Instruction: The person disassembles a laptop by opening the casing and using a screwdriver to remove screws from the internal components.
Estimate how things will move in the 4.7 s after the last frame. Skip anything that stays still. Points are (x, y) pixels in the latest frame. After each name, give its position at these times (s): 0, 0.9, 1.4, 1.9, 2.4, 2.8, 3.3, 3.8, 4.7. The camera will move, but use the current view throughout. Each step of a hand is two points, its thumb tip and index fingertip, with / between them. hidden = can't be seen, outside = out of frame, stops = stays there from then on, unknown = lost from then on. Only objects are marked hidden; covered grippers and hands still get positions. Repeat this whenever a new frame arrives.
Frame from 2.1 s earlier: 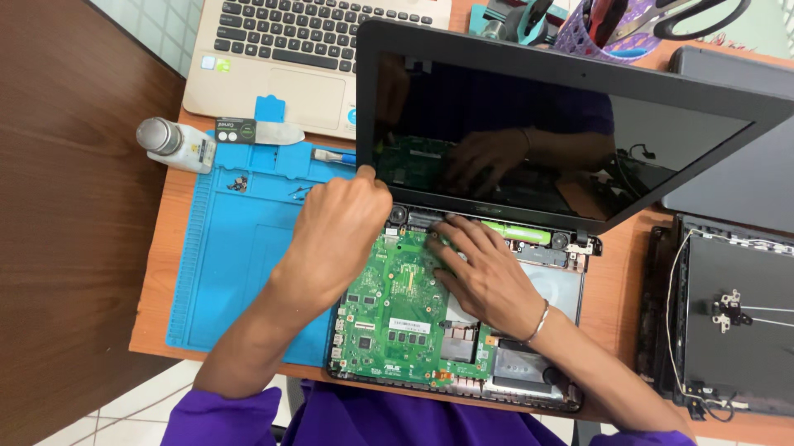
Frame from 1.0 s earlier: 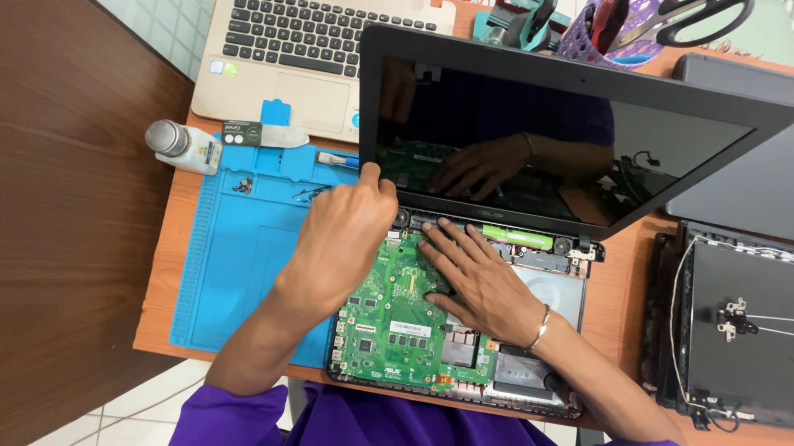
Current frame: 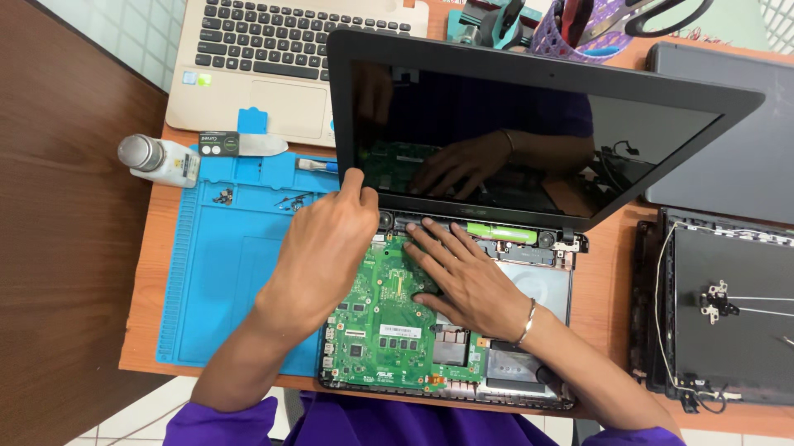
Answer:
left hand: (341, 231)/(355, 217) (331, 225)/(344, 216) (331, 219)/(342, 209) (339, 230)/(355, 217) (330, 228)/(344, 213) (321, 223)/(332, 210) (319, 223)/(323, 218) (315, 224)/(319, 218) (223, 216)/(204, 204)
right hand: (416, 301)/(410, 244) (413, 301)/(408, 245) (415, 302)/(409, 246) (415, 302)/(410, 247) (414, 302)/(408, 245) (413, 299)/(406, 246) (388, 265)/(384, 233) (374, 261)/(364, 234) (285, 235)/(287, 227)

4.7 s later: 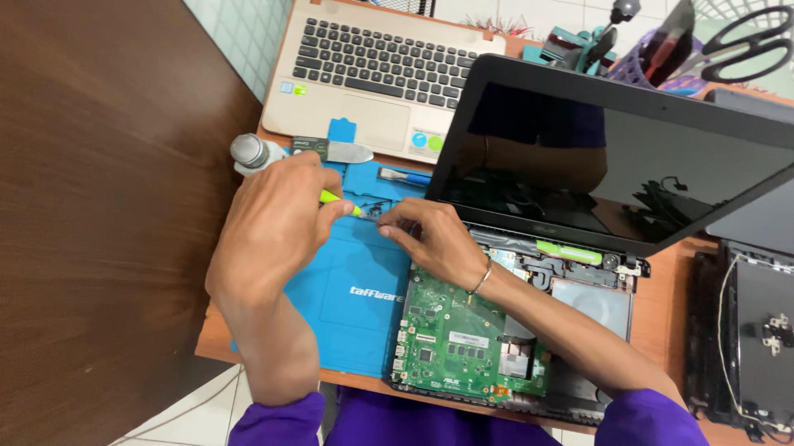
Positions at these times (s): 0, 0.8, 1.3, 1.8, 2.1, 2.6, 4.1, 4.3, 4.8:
lime green screwdriver: (345, 206) (265, 193) (309, 195) hidden hidden hidden hidden hidden hidden
left hand: (348, 208)/(331, 197) (268, 194)/(255, 184) (308, 194)/(294, 184) (417, 212)/(408, 206) (426, 206)/(421, 202) (428, 205)/(422, 201) (437, 210)/(442, 201) (429, 209)/(432, 208) (434, 213)/(440, 207)
right hand: (383, 233)/(382, 226) (338, 190)/(333, 174) (403, 252)/(402, 225) (457, 269)/(455, 243) (463, 279)/(457, 245) (465, 284)/(458, 246) stops

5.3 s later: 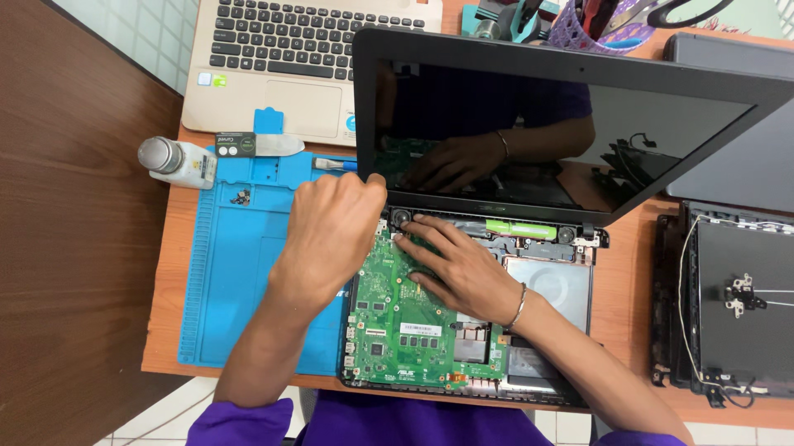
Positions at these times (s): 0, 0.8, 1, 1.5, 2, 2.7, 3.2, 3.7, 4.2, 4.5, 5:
left hand: (370, 201)/(374, 184) (362, 202)/(365, 198) (352, 210)/(363, 199) (358, 206)/(359, 208) (353, 207)/(361, 202) (359, 202)/(361, 200) (354, 209)/(363, 200) (369, 200)/(360, 206) (347, 211)/(355, 205) (345, 211)/(355, 195) (351, 215)/(364, 199)

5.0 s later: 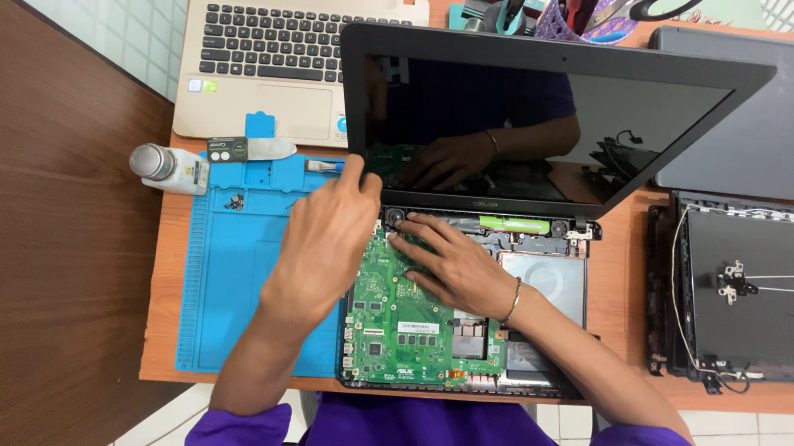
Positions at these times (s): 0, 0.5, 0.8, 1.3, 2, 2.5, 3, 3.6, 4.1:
left hand: (346, 216)/(358, 199) (364, 199)/(349, 202) (347, 219)/(360, 198) (342, 223)/(355, 202) (333, 219)/(345, 195) (335, 220)/(345, 196) (345, 203)/(337, 196) (353, 202)/(327, 207) (352, 202)/(324, 205)
right hand: (409, 279)/(391, 237) (409, 278)/(391, 236) (409, 278)/(391, 236) (409, 278)/(391, 236) (388, 268)/(373, 228) (383, 262)/(377, 233) (382, 263)/(375, 232) (388, 263)/(371, 231) (389, 264)/(370, 229)

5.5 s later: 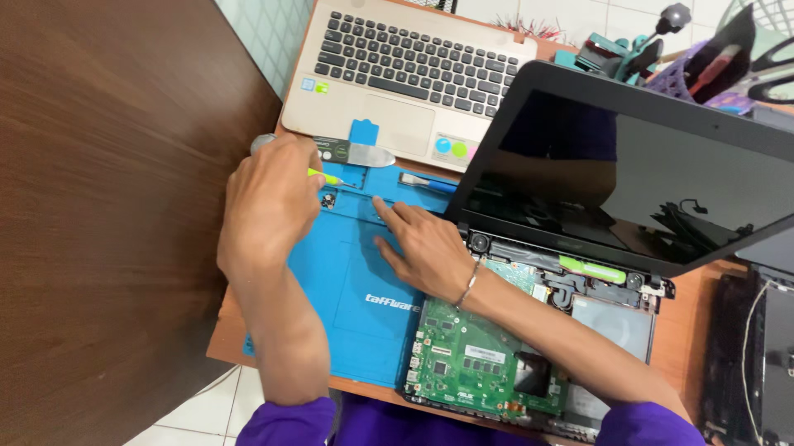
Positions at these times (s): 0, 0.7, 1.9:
lime green screwdriver: (328, 178) (310, 176) (428, 240)
left hand: (316, 174)/(311, 175) (305, 175)/(299, 171) (417, 242)/(400, 245)
right hand: (379, 243)/(378, 197) (353, 191)/(355, 184) (523, 299)/(524, 291)

